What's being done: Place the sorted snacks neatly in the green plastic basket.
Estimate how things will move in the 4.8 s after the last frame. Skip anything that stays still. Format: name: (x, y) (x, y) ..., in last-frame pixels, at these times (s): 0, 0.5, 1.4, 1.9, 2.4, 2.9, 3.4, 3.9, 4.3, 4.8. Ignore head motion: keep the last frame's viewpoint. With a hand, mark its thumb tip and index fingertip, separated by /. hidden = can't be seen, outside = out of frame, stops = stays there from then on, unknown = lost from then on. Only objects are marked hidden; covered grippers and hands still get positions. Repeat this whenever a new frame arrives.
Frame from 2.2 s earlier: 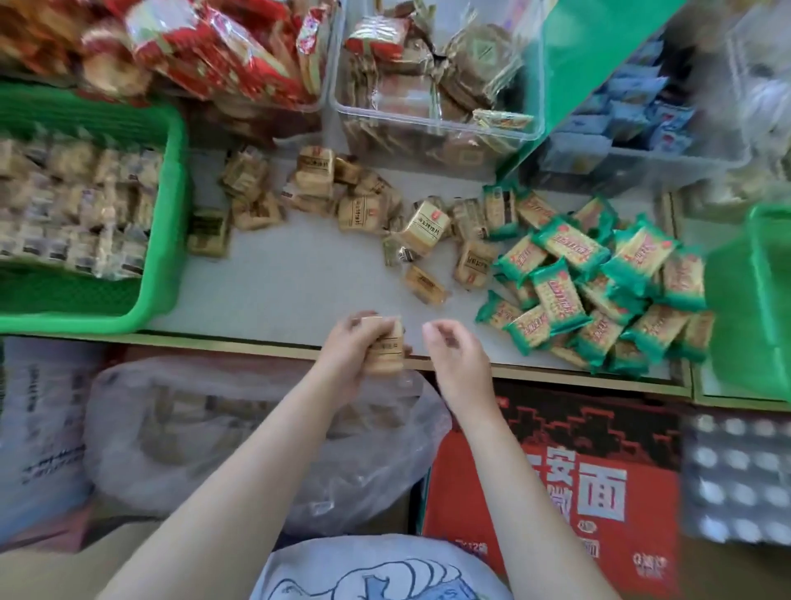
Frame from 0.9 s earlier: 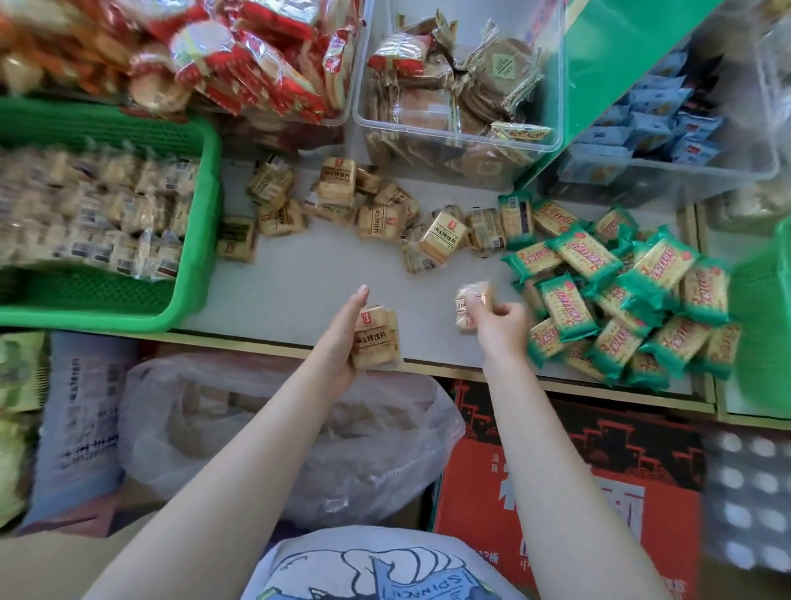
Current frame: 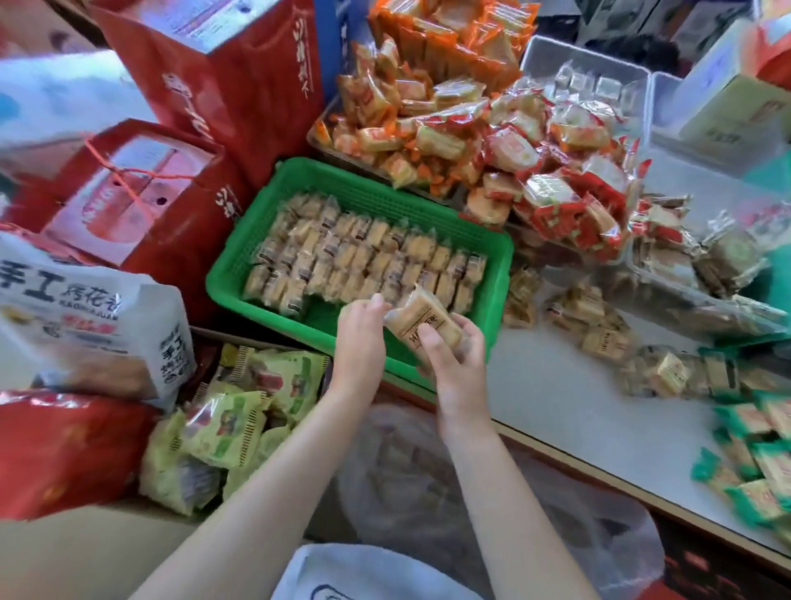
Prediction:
tan wrapped biscuit packet: (420, 329) (325, 315) (314, 314) (314, 311) (314, 311) hidden hidden hidden hidden hidden
tan wrapped biscuit packet: (423, 324) (327, 314) (317, 316) hidden hidden hidden hidden hidden hidden hidden
tan wrapped biscuit packet: (424, 319) (330, 314) (321, 317) hidden hidden hidden hidden hidden hidden hidden
tan wrapped biscuit packet: (669, 374) (669, 374) (669, 374) (669, 374) (669, 374) (669, 374) (668, 370) (661, 405) (625, 411) (596, 413)
tan wrapped biscuit packet: (638, 377) (638, 377) (638, 377) (638, 377) (638, 377) (638, 377) (638, 377) (634, 402) (619, 408) (597, 415)
tan wrapped biscuit packet: (666, 367) (666, 367) (666, 367) (666, 367) (666, 367) (666, 367) (666, 367) (666, 367) (666, 367) (642, 360)
left hand: (387, 298)/(400, 314) (271, 312)/(270, 297) (270, 312)/(273, 301) (272, 311)/(273, 301) (272, 310)/(272, 297) (362, 321)/(357, 318) (535, 399)/(521, 374) (529, 391)/(514, 371) stops
right hand: (423, 332)/(447, 318) (317, 292)/(367, 293) (305, 293)/(362, 280) (316, 301)/(325, 303) (309, 296)/(301, 294) (432, 318)/(411, 328) (674, 393)/(692, 386) (665, 403)/(659, 411) (638, 404)/(650, 413) (647, 360)/(671, 365)

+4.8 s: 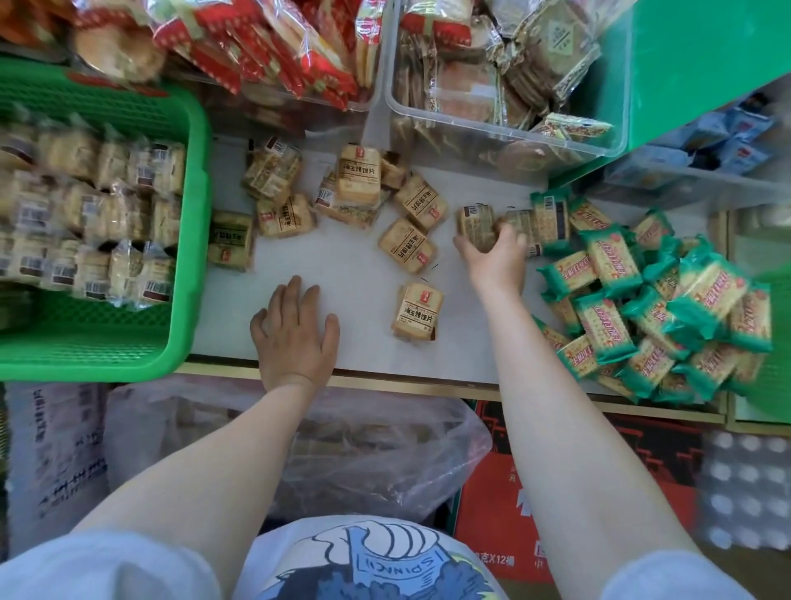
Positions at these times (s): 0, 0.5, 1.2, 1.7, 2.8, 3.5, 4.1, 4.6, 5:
tan wrapped biscuit packet: (418, 310) (418, 310) (395, 329) (284, 321) (51, 294) (40, 294) (17, 321) outside hidden
tan wrapped biscuit packet: (412, 318) (405, 328) (395, 343) (257, 350) outside outside outside outside hidden
tan wrapped biscuit packet: (477, 226) (415, 308) (395, 324) (279, 316) (63, 293) (70, 290) (70, 314) (56, 312) (56, 312)
left hand: (324, 316)/(309, 292) (326, 316)/(309, 292) (386, 303)/(406, 319) (225, 312)/(292, 302) outside outside outside (326, 365)/(329, 336) (332, 321)/(312, 295)
right hand: (461, 235)/(495, 230) (415, 303)/(438, 322) (400, 318)/(396, 326) (227, 354)/(263, 268) outside/(80, 254) outside/(66, 266) outside/(23, 333) (420, 339)/(418, 346) (400, 265)/(419, 238)

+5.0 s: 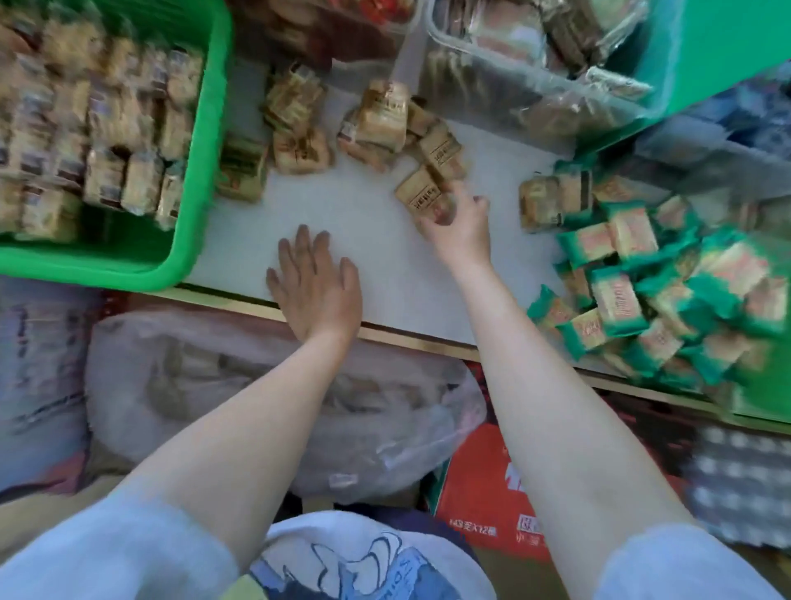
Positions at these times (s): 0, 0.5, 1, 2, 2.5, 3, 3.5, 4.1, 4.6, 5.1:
tan wrapped biscuit packet: (540, 203) (529, 198) (402, 220) (396, 224) (380, 234) (273, 305) outside (60, 222) (126, 237) (98, 229)
tan wrapped biscuit packet: (423, 197) (399, 233) (399, 233) (399, 233) (384, 244) (270, 313) (4, 273) (92, 232) (161, 241) (137, 236)
tan wrapped biscuit packet: (441, 152) (441, 152) (441, 152) (415, 205) (363, 222) (287, 291) outside (53, 211) (108, 233) (78, 222)
left hand: (340, 267)/(321, 239) (339, 260)/(318, 237) (343, 259)/(318, 237) (346, 260)/(320, 236) (329, 254)/(336, 258) (220, 260)/(279, 251) outside outside outside outside
right hand: (416, 215)/(439, 191) (507, 211)/(530, 188) (380, 224)/(403, 201) (402, 200)/(419, 217) (339, 227)/(392, 222) (174, 321)/(288, 235) outside outside/(80, 181) (24, 194)/(141, 142) outside/(101, 172)

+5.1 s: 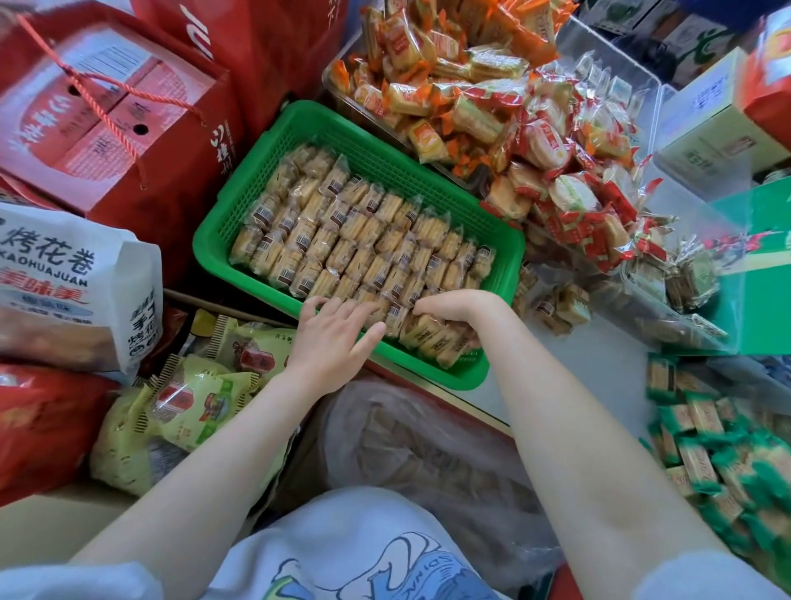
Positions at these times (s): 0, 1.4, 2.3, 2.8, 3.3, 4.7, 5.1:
tan wrapped biscuit packet: (572, 304) (572, 304) (572, 304) (572, 304) (551, 307) (556, 414) (541, 409)
tan wrapped biscuit packet: (551, 314) (551, 314) (551, 314) (551, 314) (544, 314) (544, 407) (538, 399)
left hand: (379, 320)/(374, 305) (380, 321)/(372, 307) (483, 354)/(464, 323) (511, 359)/(501, 313) (510, 352)/(497, 308) (540, 379)/(538, 393) (568, 387)/(536, 389)
right hand: (419, 305)/(441, 307) (420, 329)/(447, 314) (527, 380)/(513, 382) (580, 306)/(570, 328) (542, 321)/(567, 310) (564, 405)/(563, 405) (560, 406)/(559, 377)

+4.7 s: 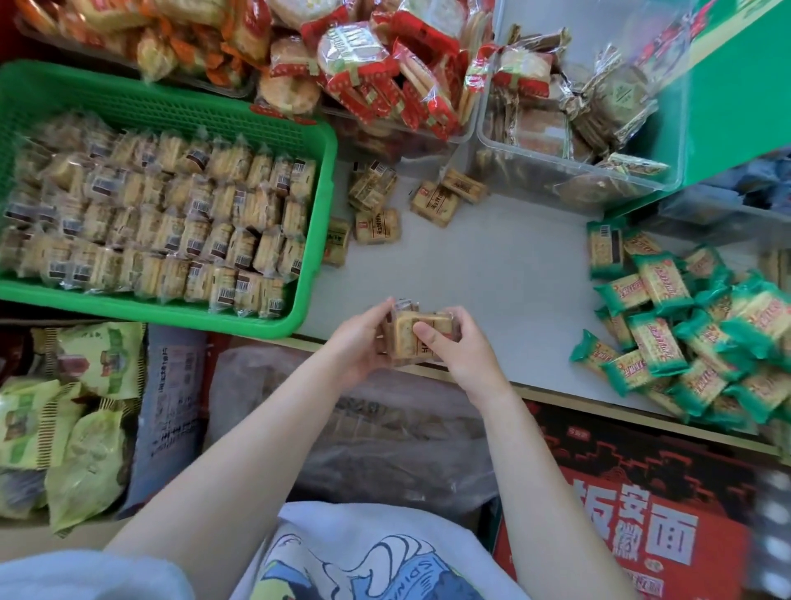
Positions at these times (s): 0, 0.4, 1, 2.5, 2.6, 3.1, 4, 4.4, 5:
tan wrapped biscuit packet: (421, 334) (402, 333) (381, 290) (404, 312) (402, 318) (375, 329) (221, 289) (187, 194) (199, 198)
tan wrapped biscuit packet: (405, 329) (398, 322) (373, 291) (395, 319) (390, 323) (369, 337) (229, 299) (183, 200) (178, 193)
tan wrapped biscuit packet: (434, 204) (434, 204) (432, 199) (434, 300) (440, 303) (424, 300) (215, 266) (211, 195) (250, 210)
tan wrapped biscuit packet: (463, 186) (463, 186) (452, 177) (453, 300) (458, 303) (437, 318) (219, 279) (198, 195) (218, 204)
left hand: (394, 298)/(410, 314) (414, 299)/(412, 310) (390, 267)/(378, 271) (403, 295)/(411, 301) (400, 300)/(405, 304) (380, 293)/(369, 301) (201, 246)/(208, 228) (197, 198)/(159, 154) (271, 194)/(212, 150)
right hand: (413, 322)/(429, 321) (416, 324)/(422, 289) (427, 221)/(467, 173) (422, 300)/(445, 295) (425, 309)/(451, 299) (431, 308)/(442, 302) (195, 236)/(216, 247) (224, 195)/(244, 179) (315, 222)/(345, 213)

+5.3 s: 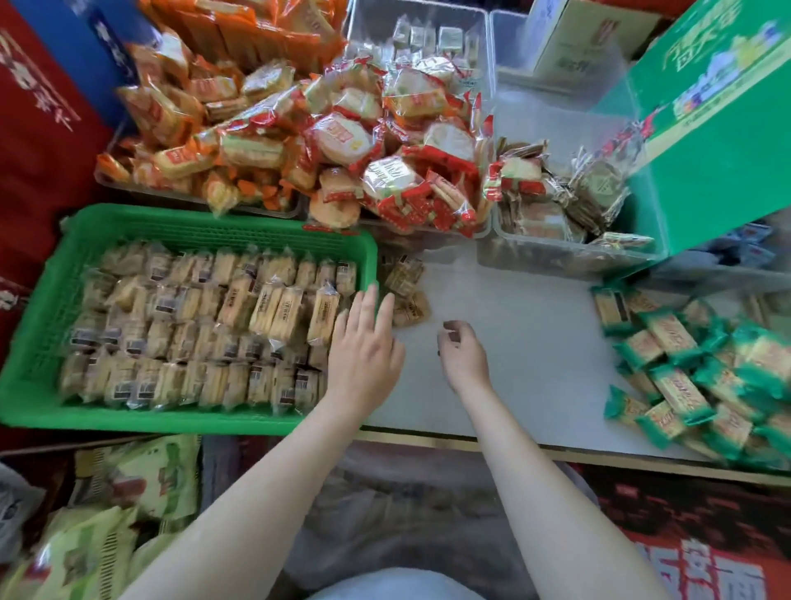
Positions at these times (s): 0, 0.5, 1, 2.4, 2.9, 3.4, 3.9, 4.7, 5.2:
tan wrapped biscuit packet: (410, 309) (410, 309) hidden (478, 343) (429, 374) (406, 373) (409, 372) (430, 374) (437, 382)
tan wrapped biscuit packet: (377, 330) (377, 330) (377, 330) (411, 367) (407, 371) (382, 368) (385, 367) (403, 363) (413, 369)
tan wrapped biscuit packet: (403, 275) (407, 281) (491, 297) (491, 297) (491, 297) (491, 297) (491, 297) (491, 297) (478, 353)
tan wrapped biscuit packet: hidden hidden (396, 277) (396, 277) (396, 277) (397, 276) (422, 298) (426, 352) (434, 363)
left hand: (391, 336)/(384, 299) (384, 330)/(385, 295) (382, 326)/(382, 292) (428, 354)/(426, 354) (428, 346)/(433, 353) (398, 347)/(390, 348) (402, 347)/(393, 350) (452, 346)/(413, 346) (457, 343)/(428, 349)
right hand: (440, 329)/(441, 325) (394, 307)/(397, 264) (396, 313)/(402, 286) (482, 345)/(488, 321) (444, 350)/(445, 355) (398, 283)/(416, 285) (417, 314)/(438, 304) (482, 311)/(502, 302) (473, 370)/(493, 358)

